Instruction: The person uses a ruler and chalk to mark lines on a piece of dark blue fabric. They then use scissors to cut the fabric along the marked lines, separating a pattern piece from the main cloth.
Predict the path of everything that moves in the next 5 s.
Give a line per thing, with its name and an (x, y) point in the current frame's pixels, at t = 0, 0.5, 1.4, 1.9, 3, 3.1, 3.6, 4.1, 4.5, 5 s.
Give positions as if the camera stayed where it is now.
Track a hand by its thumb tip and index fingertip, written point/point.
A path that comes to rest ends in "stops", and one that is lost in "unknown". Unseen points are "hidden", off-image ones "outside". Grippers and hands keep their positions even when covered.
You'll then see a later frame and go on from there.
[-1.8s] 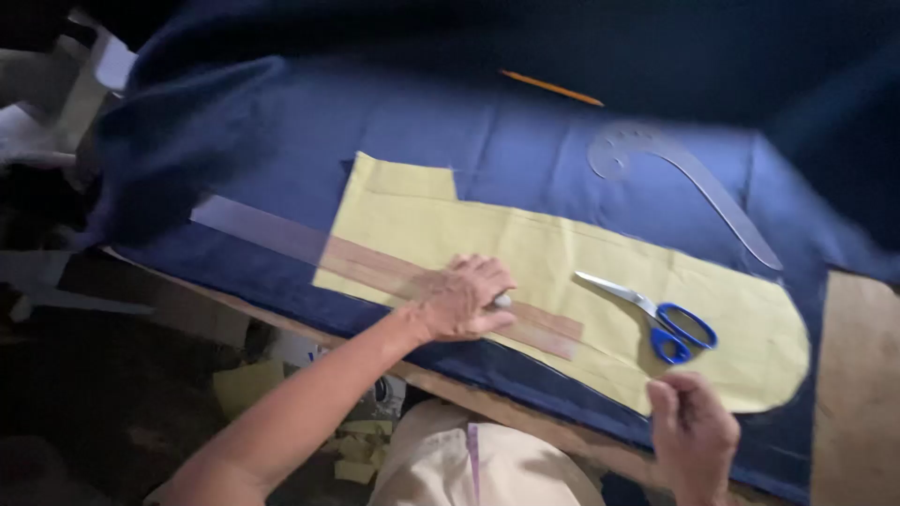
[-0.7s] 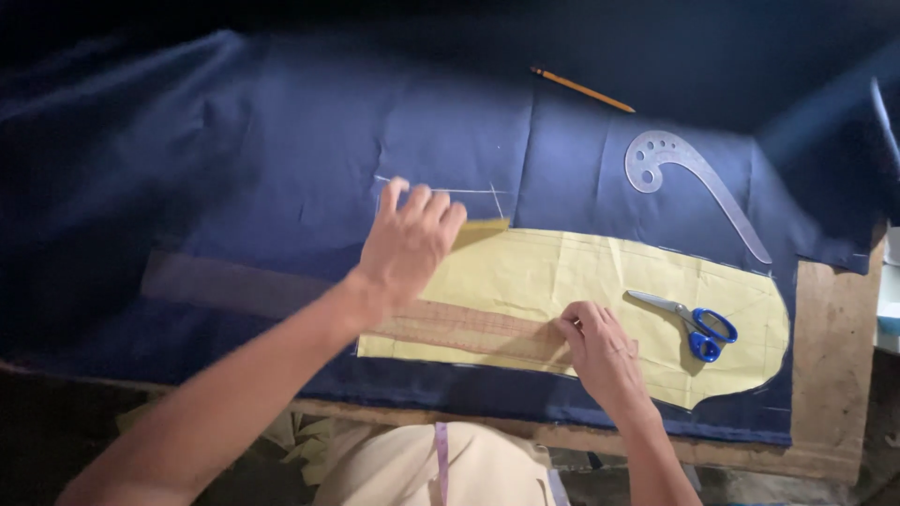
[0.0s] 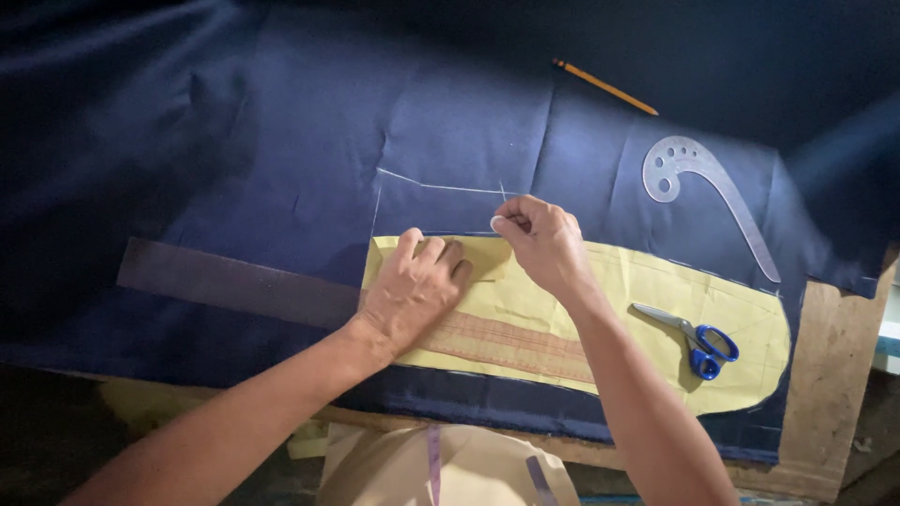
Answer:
long clear straight ruler: (359, 311) (359, 311) (359, 311) (359, 311) (381, 347) (390, 389) (448, 357) (430, 351) (427, 359) (424, 364)
yellow paper pattern: (570, 312) (570, 306) (545, 309) stops
white tailor's chalk: (498, 221) (493, 226) (552, 317) (534, 323) hidden hidden hidden (489, 202) (483, 204) (482, 203)
left hand: (448, 269)/(455, 272) (448, 281)/(474, 254) (440, 228)/(442, 180) (398, 227)/(373, 184) (347, 328)/(338, 323) (385, 351)/(364, 328) (455, 346)/(432, 348) (530, 303)/(454, 292) (522, 303)/(451, 293) (521, 299)/(450, 285)
right hand: (496, 226)/(498, 220) (491, 231)/(494, 228) (555, 316)/(556, 316) (525, 331)/(519, 317) (514, 367)/(534, 336) (537, 369)/(545, 363) (498, 225)/(479, 197) (476, 241)/(448, 222) (473, 239)/(443, 222) (470, 236)/(441, 220)

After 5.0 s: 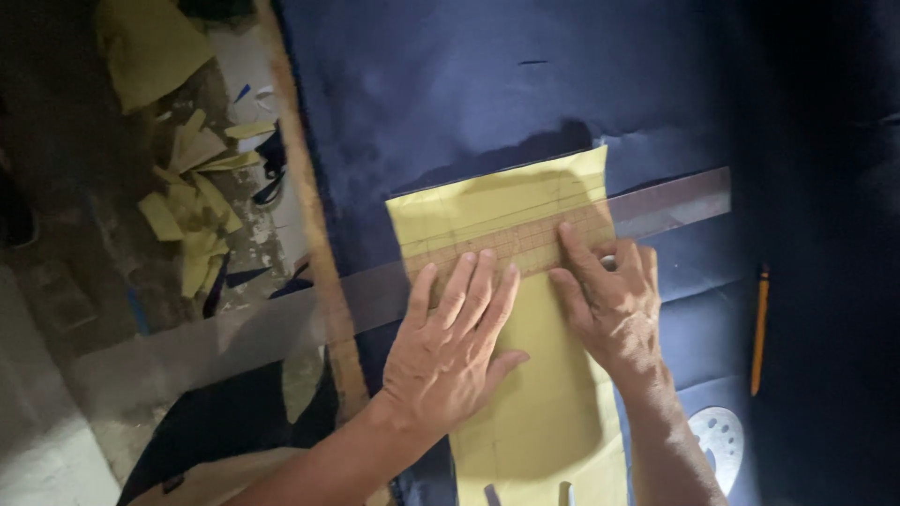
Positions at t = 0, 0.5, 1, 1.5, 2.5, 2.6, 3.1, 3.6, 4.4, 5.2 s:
long clear straight ruler: (413, 285) (394, 292) (403, 289) (417, 280) (422, 277) (420, 276) (402, 283) (416, 301) (568, 175) (670, 237)
yellow paper pattern: (527, 372) (527, 372) (527, 372) (527, 379) (527, 393) (531, 386) (533, 383) (552, 424) (601, 502) (546, 340)
blue-handled scissors: (565, 495) (565, 495) (565, 495) (565, 495) (565, 495) (565, 495) (565, 495) (565, 495) outside outside
white tailor's chalk: (607, 261) (616, 262) hidden hidden (455, 235) (486, 246) (614, 290) (711, 323) (712, 332) (712, 332)
left hand: (521, 359)/(514, 270) (525, 347)/(510, 256) (537, 349)/(515, 255) (534, 344)/(503, 254) (536, 343)/(503, 252) (535, 344)/(510, 253) (530, 344)/(505, 259) (512, 353)/(528, 281) (610, 219)/(592, 199) (589, 227)/(629, 228)
right hand: (556, 268)/(566, 227) (567, 269)/(582, 228) (568, 235)/(574, 200) (539, 214)/(531, 192) (465, 225)/(460, 227) (438, 238)/(436, 239) (584, 208)/(569, 207) (714, 329)/(720, 316) outside outside

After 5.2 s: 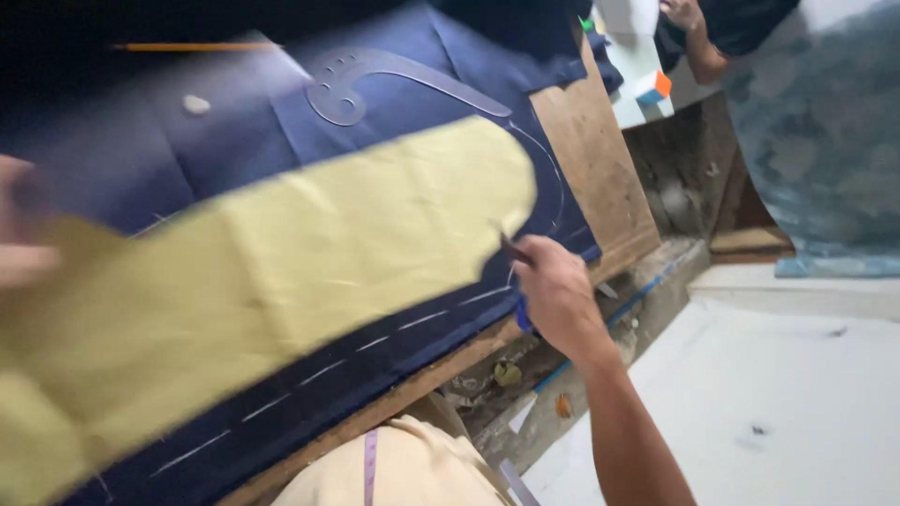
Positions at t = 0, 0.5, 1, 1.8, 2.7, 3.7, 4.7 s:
yellow paper pattern: (246, 274) (197, 220) (105, 120) (249, 146) stops
blue-handled scissors: (520, 274) (568, 372) (551, 374) (528, 388) (510, 394) (502, 368) (500, 355)
dark blue fabric: (183, 162) (183, 162) (183, 162) (183, 162) (330, 200) (353, 193) (364, 189)
right hand: (523, 259)/(522, 253) (577, 355)/(565, 345) (557, 354)/(542, 344) (541, 423)/(509, 410) (499, 408)/(502, 424) (488, 388)/(498, 394) (484, 374)/(496, 381)

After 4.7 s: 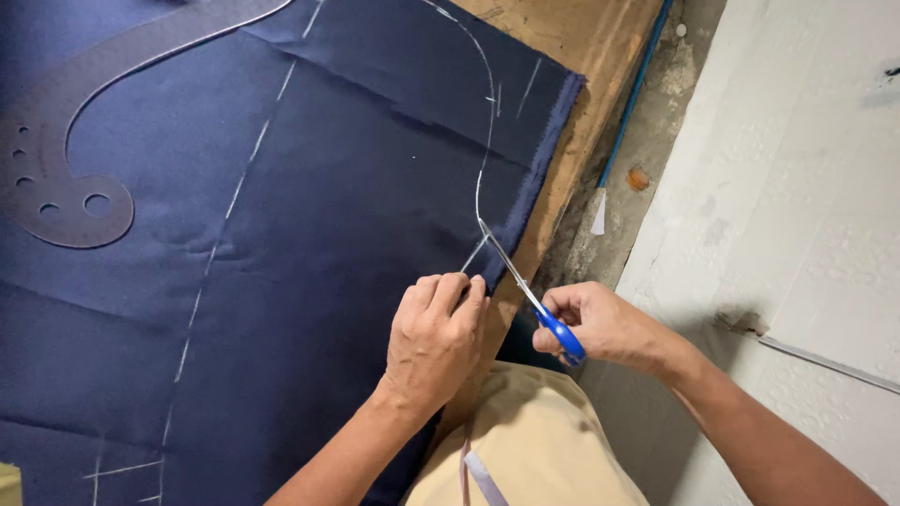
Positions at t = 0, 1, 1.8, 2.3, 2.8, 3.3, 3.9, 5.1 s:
blue-handled scissors: (534, 302) (514, 311) (496, 297) (495, 285) (488, 282) (484, 266) (482, 244) (498, 192)
dark blue fabric: (246, 260) (245, 235) (241, 224) (238, 218) (235, 164) stops
left hand: (482, 295)/(480, 279) (481, 298)/(480, 282) (477, 300)/(480, 284) (475, 298)/(479, 283) (446, 264)/(433, 216) (452, 272)/(422, 200) stops
right hand: (528, 346)/(545, 338) (499, 344)/(525, 351) (480, 331)/(502, 339) (474, 309)/(492, 328) (468, 303)/(493, 326) (464, 280)/(481, 307) (464, 258)/(477, 289) (486, 201)/(496, 236)

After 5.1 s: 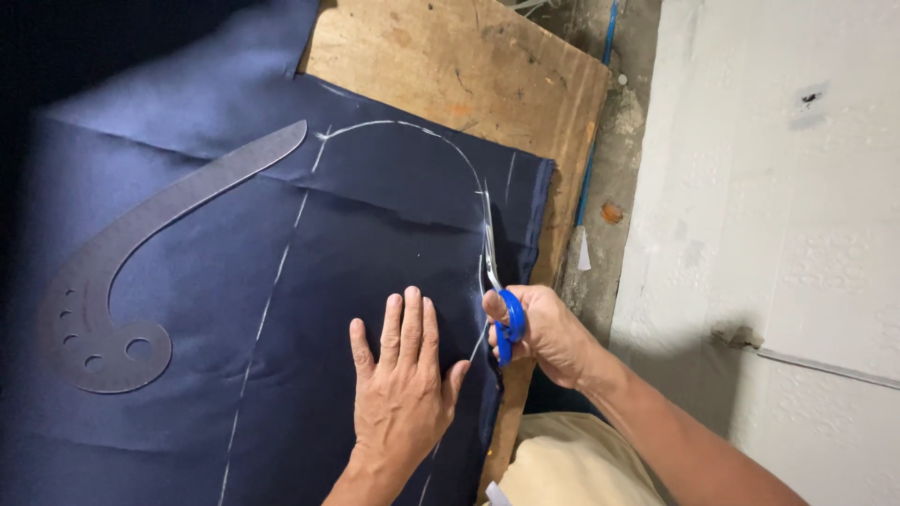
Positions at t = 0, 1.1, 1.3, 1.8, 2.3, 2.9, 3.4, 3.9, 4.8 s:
blue-handled scissors: (496, 284) (512, 259) (514, 259) (514, 238) (520, 233) (521, 214) (514, 198) (518, 191) (499, 165)
left hand: (466, 361)/(428, 300) (468, 359)/(428, 299) (465, 342)/(428, 285) (476, 218)/(433, 149) (476, 221)/(434, 151) (473, 220)/(432, 152) (472, 221)/(432, 152) (471, 223)/(430, 152) (469, 231)/(426, 156)
right hand: (488, 296)/(500, 321) (497, 278)/(530, 293) (500, 275)/(540, 286) (495, 259)/(524, 272) (509, 262)/(536, 267) (511, 247)/(540, 246) (507, 236)/(537, 229) (522, 234)/(544, 221) (512, 209)/(545, 168)

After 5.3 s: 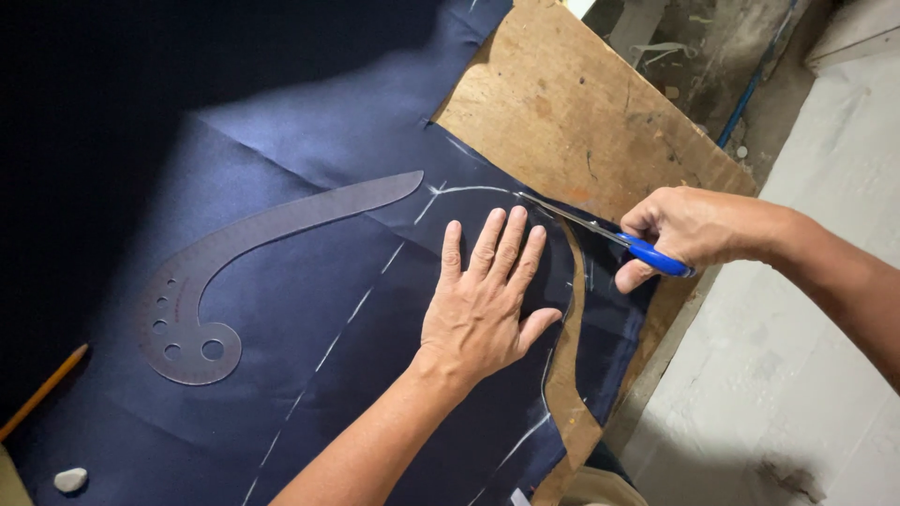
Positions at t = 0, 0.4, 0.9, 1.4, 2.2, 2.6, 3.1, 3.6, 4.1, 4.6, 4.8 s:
blue-handled scissors: (613, 236) (605, 224) (599, 214) (584, 200) (561, 181) (549, 173) (538, 166) (810, 308) (843, 278) (840, 379) (823, 367)
dark blue fabric: (321, 309) (321, 309) (321, 309) (321, 309) (321, 309) (321, 309) (321, 309) (321, 309) (329, 462) outside outside
left hand: (561, 317)/(542, 231) (560, 317)/(541, 230) (560, 318)/(539, 230) (558, 317)/(538, 229) (557, 316)/(537, 229) (558, 316)/(537, 229) (557, 316)/(538, 227) (562, 321)/(539, 234) (744, 278)/(712, 211) (891, 394)/(890, 362) (875, 393)/(814, 334)
right hand: (616, 289)/(660, 261) (613, 279)/(653, 238) (616, 269)/(649, 227) (605, 256)/(641, 208) (595, 239)/(621, 179) (586, 226)/(607, 171) (575, 217)/(593, 166) (783, 373)/(815, 354) (818, 321)/(804, 303) (842, 416)/(776, 388) (855, 399)/(789, 381)

